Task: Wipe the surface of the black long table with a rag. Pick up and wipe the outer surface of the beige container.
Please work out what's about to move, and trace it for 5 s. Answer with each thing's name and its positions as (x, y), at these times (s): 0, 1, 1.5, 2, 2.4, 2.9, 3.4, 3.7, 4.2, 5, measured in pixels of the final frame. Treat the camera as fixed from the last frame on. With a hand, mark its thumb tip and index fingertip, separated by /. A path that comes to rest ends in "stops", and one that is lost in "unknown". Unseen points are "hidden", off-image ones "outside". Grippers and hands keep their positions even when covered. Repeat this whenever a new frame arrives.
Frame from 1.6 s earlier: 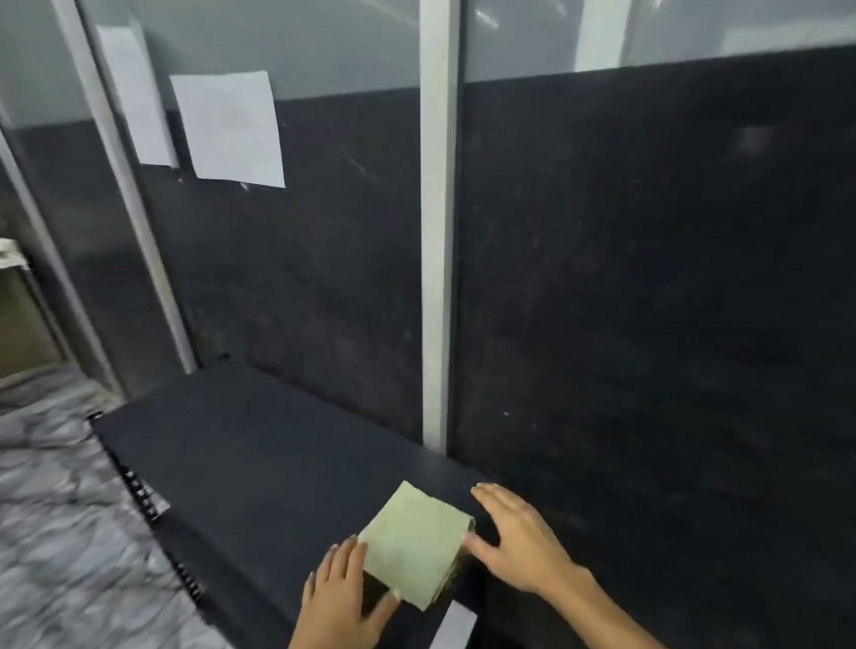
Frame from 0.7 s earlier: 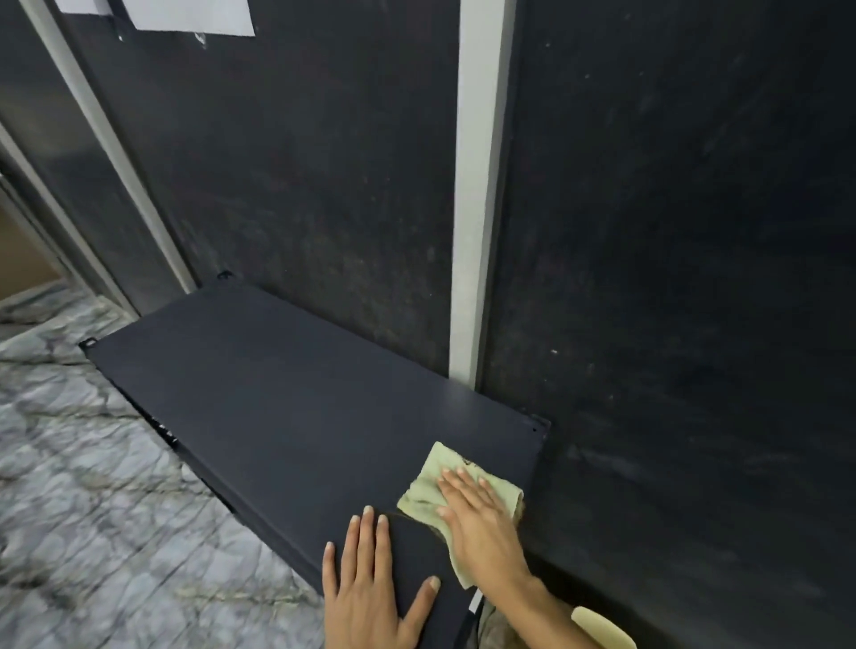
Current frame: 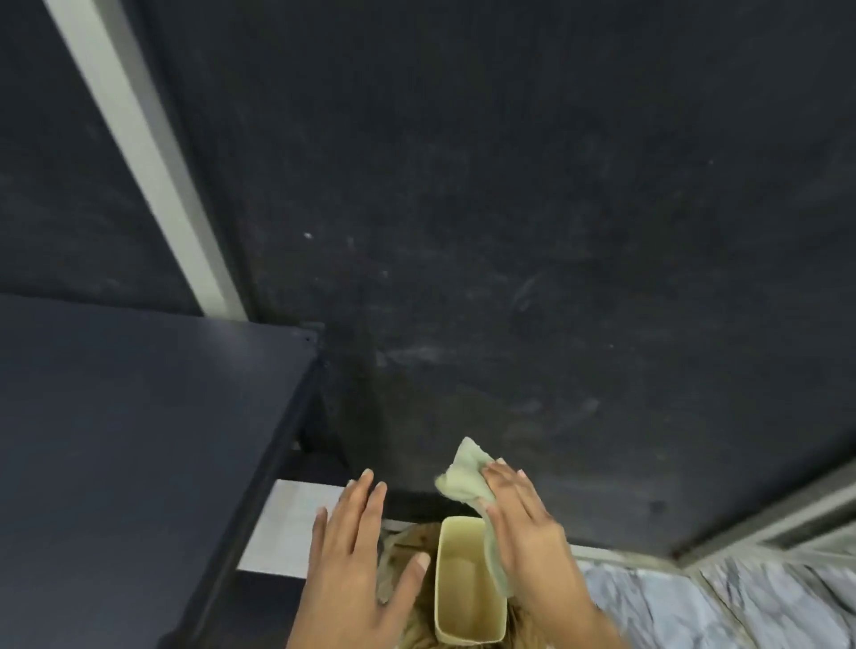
light green rag: (481, 502) outside outside (528, 642) (499, 633) (473, 616) (460, 597) (506, 610) (488, 599) (506, 630)
beige plastic container: (469, 582) (480, 639) (468, 588) (468, 603) (464, 611) (467, 613) (471, 617) (467, 612) stops
left hand: (425, 558)/(387, 473) outside/(482, 607) (507, 620)/(500, 601) (457, 621)/(463, 609) (446, 632)/(450, 621) (448, 636)/(453, 619) (452, 641)/(451, 613) (453, 636)/(452, 616) (446, 624)/(448, 603) (447, 623)/(444, 600)
right hand: (501, 499)/(480, 478) outside outside/(565, 647) (537, 637)/(527, 648) (511, 632)/(497, 630) (467, 609)/(477, 582) (443, 594)/(449, 564) (495, 592)/(506, 568) (472, 580)/(484, 556) (494, 613)/(518, 595)

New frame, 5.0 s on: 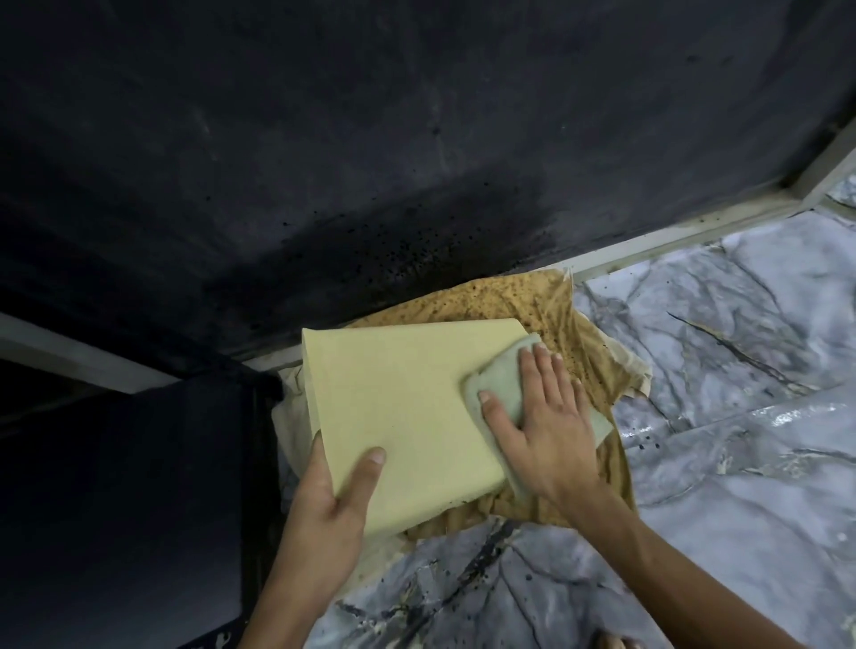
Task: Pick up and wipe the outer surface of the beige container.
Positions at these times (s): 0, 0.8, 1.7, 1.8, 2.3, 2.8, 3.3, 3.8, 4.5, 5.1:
light green rag: (526, 408) (434, 403) (567, 409) (577, 412) (587, 395) (720, 458) (467, 427) (578, 407) (540, 399) (598, 399)
beige plastic container: (421, 422) (440, 417) (438, 393) (444, 391) (438, 430) (470, 455) (471, 455) (460, 456) (442, 460) (473, 480)
left hand: (376, 454)/(368, 412) (412, 479)/(375, 405) (388, 241)/(398, 308) (391, 264)/(394, 302) (400, 436)/(404, 413) (427, 518)/(387, 413) (437, 512)/(391, 391) (434, 520)/(385, 413) (397, 512)/(362, 427) (407, 397)/(365, 365)
right hand: (492, 392)/(532, 345) (388, 425)/(395, 347) (551, 403)/(548, 372) (563, 409)/(558, 373) (573, 387)/(570, 330) (785, 443)/(734, 359) (423, 437)/(410, 368) (562, 375)/(560, 344) (506, 381)/(511, 337) (578, 372)/(568, 370)

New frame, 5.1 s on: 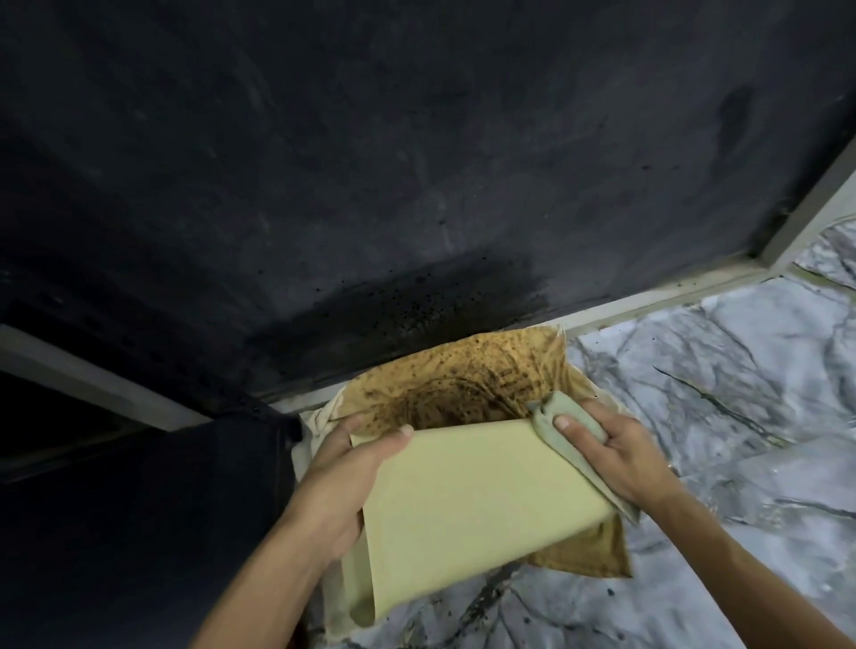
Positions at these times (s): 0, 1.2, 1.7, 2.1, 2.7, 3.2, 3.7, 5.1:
light green rag: (578, 444) (648, 415) (405, 477) (504, 440) (409, 422) (507, 461) (507, 426) (623, 446)
beige plastic container: (468, 511) (438, 460) (446, 465) (431, 468) (446, 466) (436, 462) (439, 465) (445, 442)
left hand: (414, 438)/(380, 410) (402, 535)/(391, 478) (423, 556)/(393, 460) (419, 550)/(389, 469) (425, 551)/(382, 444) (420, 554)/(378, 445) (418, 566)/(389, 450) (398, 463)/(371, 421)
right hand: (560, 420)/(553, 419) (708, 373)/(649, 410) (384, 454)/(368, 423) (468, 431)/(479, 387) (377, 416)/(379, 371) (473, 441)/(493, 398) (469, 401)/(482, 371) (649, 421)/(617, 430)

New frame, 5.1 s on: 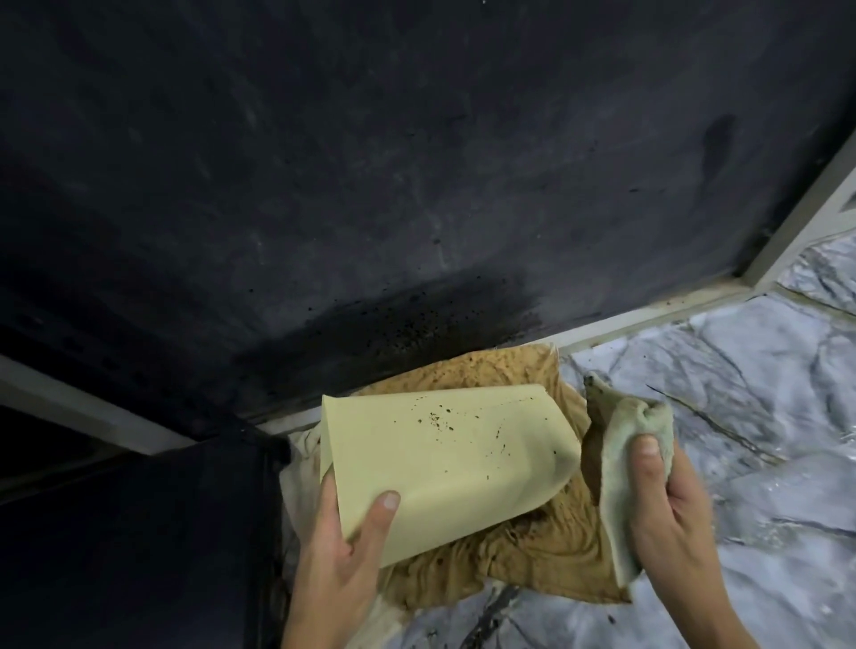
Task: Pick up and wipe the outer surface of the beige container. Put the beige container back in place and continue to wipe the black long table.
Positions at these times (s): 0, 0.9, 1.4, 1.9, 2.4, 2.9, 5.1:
light green rag: (626, 468) (405, 453) (486, 436) (505, 432) (432, 428) (535, 425) hidden
beige plastic container: (444, 466) (435, 476) (426, 477) (430, 476) (449, 466) (432, 473) hidden
left hand: (395, 489)/(367, 445) (409, 516)/(353, 444) (392, 506)/(352, 445) (395, 493)/(370, 452) (414, 488)/(397, 445) (398, 495)/(386, 467) unknown
right hand: (652, 443)/(619, 452) (366, 455)/(362, 401) (433, 424)/(449, 379) (468, 416)/(474, 383) (395, 412)/(388, 373) (520, 406)/(520, 381) unknown

